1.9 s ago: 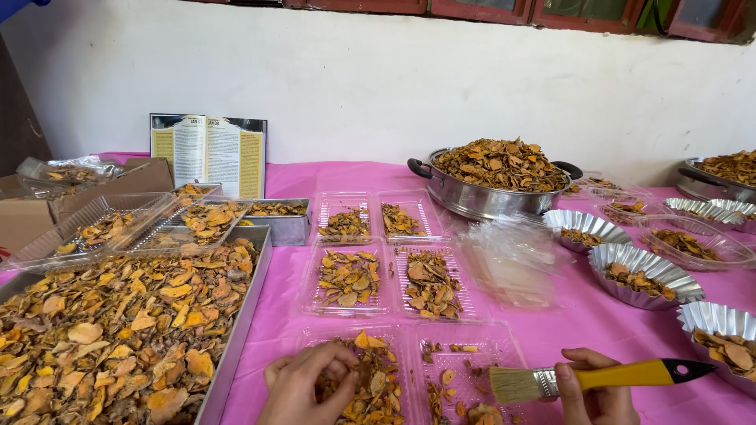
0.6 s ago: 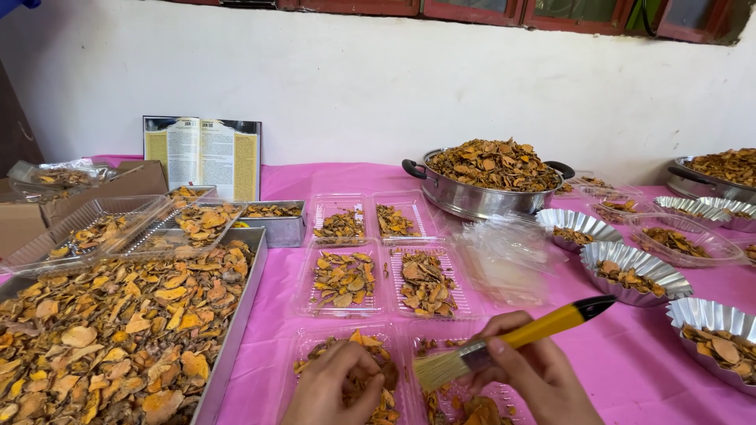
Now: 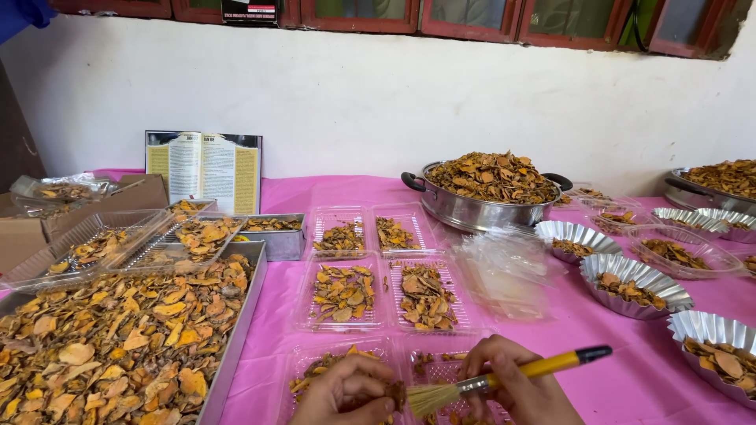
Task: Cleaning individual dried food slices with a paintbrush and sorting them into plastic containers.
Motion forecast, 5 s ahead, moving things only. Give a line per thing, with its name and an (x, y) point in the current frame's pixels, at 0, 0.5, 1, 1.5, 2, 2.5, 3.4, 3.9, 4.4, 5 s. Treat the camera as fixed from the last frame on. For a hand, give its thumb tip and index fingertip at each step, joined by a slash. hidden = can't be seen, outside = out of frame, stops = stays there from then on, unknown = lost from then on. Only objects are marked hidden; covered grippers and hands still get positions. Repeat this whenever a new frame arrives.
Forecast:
yellow-handled paintbrush: (510, 375) (502, 395) (498, 385) (503, 380) (494, 375) (501, 374) (503, 389) (504, 398) (509, 393) (499, 392)
dark brown dried slice: (397, 394) (393, 405) (396, 416) (401, 410) (402, 410) (396, 408) (391, 413) (392, 413) (393, 414) (386, 400)
left hand: (394, 406)/(392, 376) (388, 406)/(394, 393) (396, 420)/(403, 406) (400, 421)/(398, 405) (400, 417)/(396, 404) (394, 410)/(389, 400) (389, 416)/(395, 406) unknown
right hand: (489, 355)/(467, 377) (473, 405)/(461, 392) (474, 392)/(459, 386) (483, 384)/(464, 373) (468, 381)/(454, 372) (477, 381)/(460, 364) (478, 396)/(458, 388) (482, 409)/(461, 393) (490, 404)/(464, 387) (473, 405)/(456, 382)

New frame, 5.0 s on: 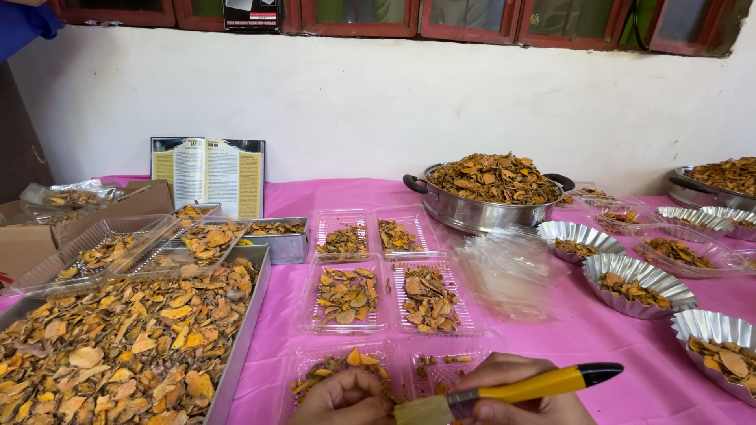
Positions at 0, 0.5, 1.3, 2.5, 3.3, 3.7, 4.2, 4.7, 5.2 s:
yellow-handled paintbrush: (502, 394) (507, 388) (497, 416) (507, 419) (507, 390) (505, 386) (499, 409) (513, 423) (514, 370)
dark brown dried slice: (390, 404) (400, 400) (391, 394) (391, 396) (396, 385) (395, 376) (388, 378) (399, 377) (408, 378)
left hand: (390, 401)/(385, 393) (396, 403)/(407, 395) (387, 403)/(396, 383) (391, 403)/(403, 385) (387, 399)/(396, 371) (387, 392)/(392, 363) (386, 396)/(393, 370) (391, 394)/(397, 366) (395, 392)/(399, 365)
right hand: (477, 407)/(459, 384) (469, 404)/(457, 377) outside/(459, 408) outside/(477, 422) (483, 407)/(468, 381) (480, 400)/(466, 374) (481, 418)/(468, 402) (503, 394)/(486, 377) (490, 389)/(482, 364)

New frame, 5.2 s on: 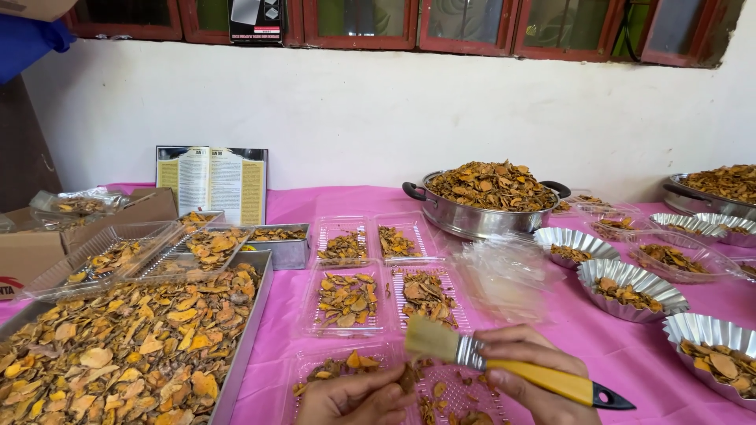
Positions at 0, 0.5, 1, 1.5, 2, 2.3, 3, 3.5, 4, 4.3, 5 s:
yellow-handled paintbrush: (510, 367) (493, 411) (513, 376) (568, 335) (521, 369) (499, 374) (479, 409) (481, 414) (493, 389) (490, 400) (489, 396)
dark brown dried slice: (409, 378) (400, 364) (401, 369) hidden hidden hidden hidden hidden hidden hidden hidden
left hand: (396, 391)/(400, 366) (389, 377)/(394, 352) (391, 382)/(397, 356) (451, 367)/(461, 358) (367, 422)/(365, 389) (364, 415)/(363, 391) (373, 404)/(377, 389) (373, 405)/(381, 391) (372, 399)/(382, 380) (371, 404)/(379, 384) (379, 410)/(382, 399)
right hand: (487, 386)/(479, 362) (474, 414)/(463, 402) (491, 398)/(483, 381) (575, 341)/(554, 325) (513, 378)/(497, 363) (489, 385)/(492, 369) (473, 413)/(469, 406) (476, 421)/(472, 412) (496, 405)/(487, 397) (499, 405)/(485, 398) (495, 410)/(486, 399)

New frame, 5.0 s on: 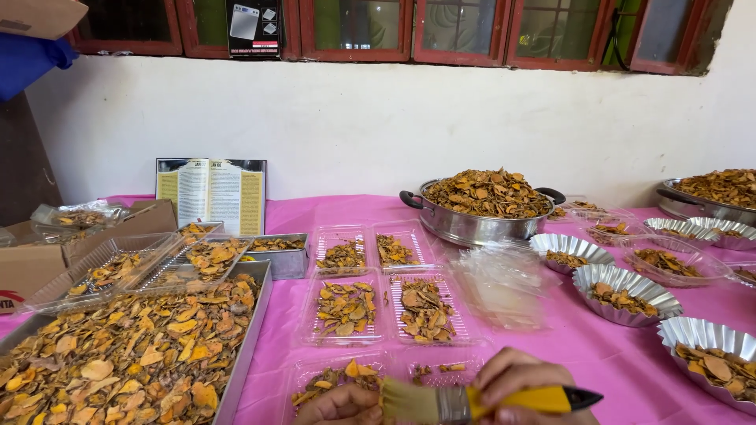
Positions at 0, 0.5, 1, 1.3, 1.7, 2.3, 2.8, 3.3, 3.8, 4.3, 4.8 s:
yellow-handled paintbrush: (487, 401) (494, 408) (528, 390) (515, 396) (503, 404) (482, 396) (481, 395) (486, 382) (493, 392) (488, 379) (494, 394)
orange dried slice: hidden hidden hidden hidden hidden (371, 398) (380, 399) (384, 398) (384, 396) (392, 397) (386, 402)
left hand: (380, 418)/(382, 407) (384, 415)/(383, 408) (436, 412)/(458, 392) (360, 409)/(364, 391) (361, 424)/(356, 406) (357, 399)/(358, 400) (379, 405)/(374, 410) (379, 396)/(383, 397) (375, 397)/(376, 397) (383, 392)/(387, 391) (386, 397)/(392, 397)
right hand: (493, 415)/(484, 404) (499, 423)/(492, 411) (557, 396)/(532, 392) (537, 405)/(518, 396) (520, 407)/(499, 404) (480, 401)/(466, 399) (484, 402)/(468, 402) (487, 394)/(475, 385) (502, 400)/(487, 397) (494, 394)/(478, 384) (506, 405)/(493, 399)

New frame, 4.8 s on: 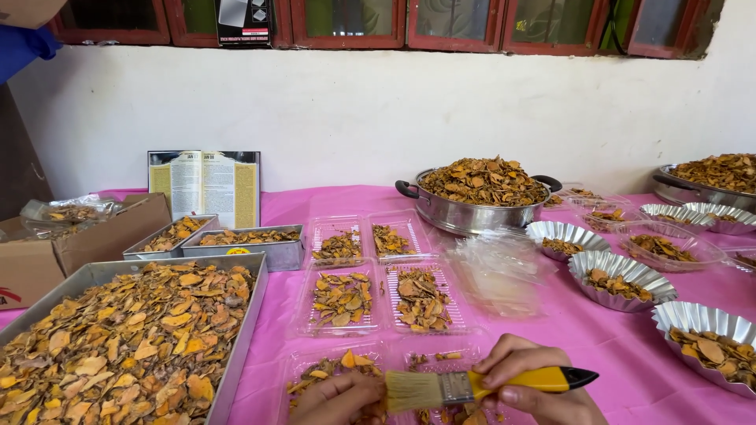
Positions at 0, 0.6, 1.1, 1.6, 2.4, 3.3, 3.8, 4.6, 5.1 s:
yellow-handled paintbrush: (489, 382) (521, 394) (507, 391) (473, 403) (490, 392) (515, 389) (509, 383) (472, 400) (481, 376)
left hand: (383, 387)/(389, 387) (430, 362)/(439, 349) (343, 402)/(355, 409) (379, 391)/(379, 380) (379, 391)/(391, 360) (409, 337)/(421, 331) (363, 381)/(370, 379) (378, 388)/(374, 384) (376, 384)/(384, 374)
right hand: (501, 393)/(488, 387) (548, 393)/(529, 388) (525, 391)/(507, 385) (467, 413)/(463, 409) (496, 400)/(488, 389) (531, 396)/(514, 391) (520, 389)/(504, 380) (466, 409)/(457, 405) (478, 386)/(464, 379)

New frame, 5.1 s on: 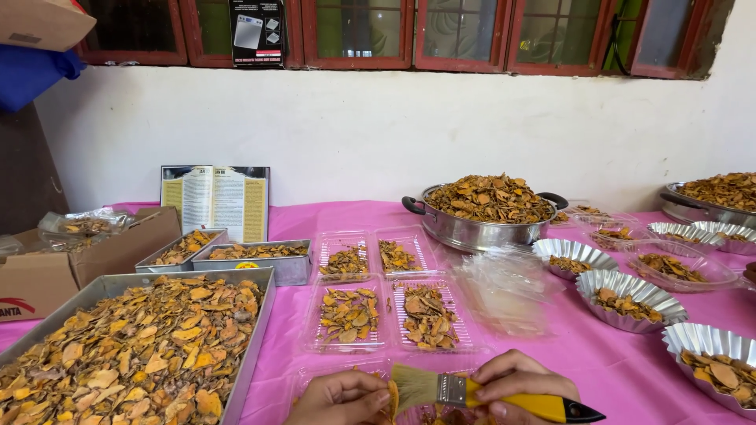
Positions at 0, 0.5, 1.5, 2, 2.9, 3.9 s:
yellow-handled paintbrush: (491, 394) (488, 414) (531, 390) (510, 396) (503, 422) (511, 394)
left hand: (385, 400)/(392, 390) (383, 393)/(387, 388) (347, 371)/(351, 378) (345, 377)/(351, 377) (397, 407)/(399, 402) (396, 405)/(399, 396)
right hand: (488, 404)/(474, 397) outside/(481, 420) (545, 395)/(527, 383) (515, 401)/(500, 394) outside (521, 403)/(509, 392)

